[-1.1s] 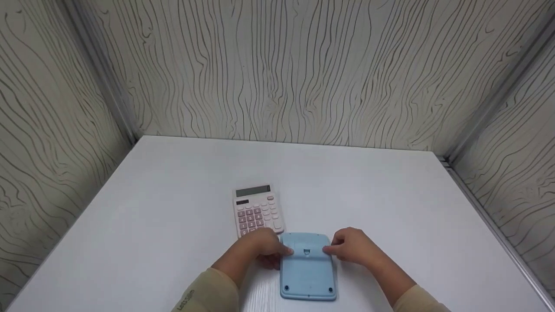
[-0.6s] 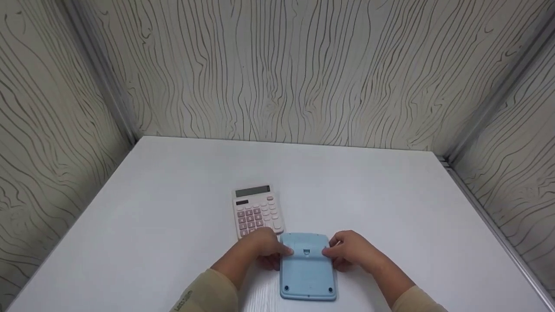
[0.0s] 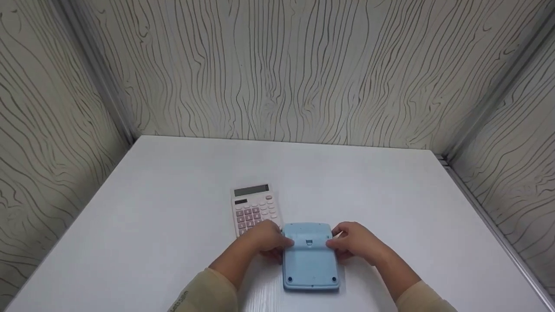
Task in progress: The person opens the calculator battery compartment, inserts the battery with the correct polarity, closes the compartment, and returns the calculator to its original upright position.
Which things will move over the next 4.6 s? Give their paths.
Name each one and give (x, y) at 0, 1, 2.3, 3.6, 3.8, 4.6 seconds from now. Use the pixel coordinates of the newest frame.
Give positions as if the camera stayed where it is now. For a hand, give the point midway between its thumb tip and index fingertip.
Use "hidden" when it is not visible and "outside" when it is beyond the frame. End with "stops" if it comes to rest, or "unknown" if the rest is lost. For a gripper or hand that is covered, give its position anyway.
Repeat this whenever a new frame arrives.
blue calculator: (310, 257) (314, 226) (300, 208) (320, 226) (322, 228) (324, 224)
left hand: (296, 253) (302, 217) (298, 201) (305, 224) (308, 229) (310, 227)
right hand: (333, 247) (322, 218) (312, 220) (339, 230) (342, 233) (343, 232)

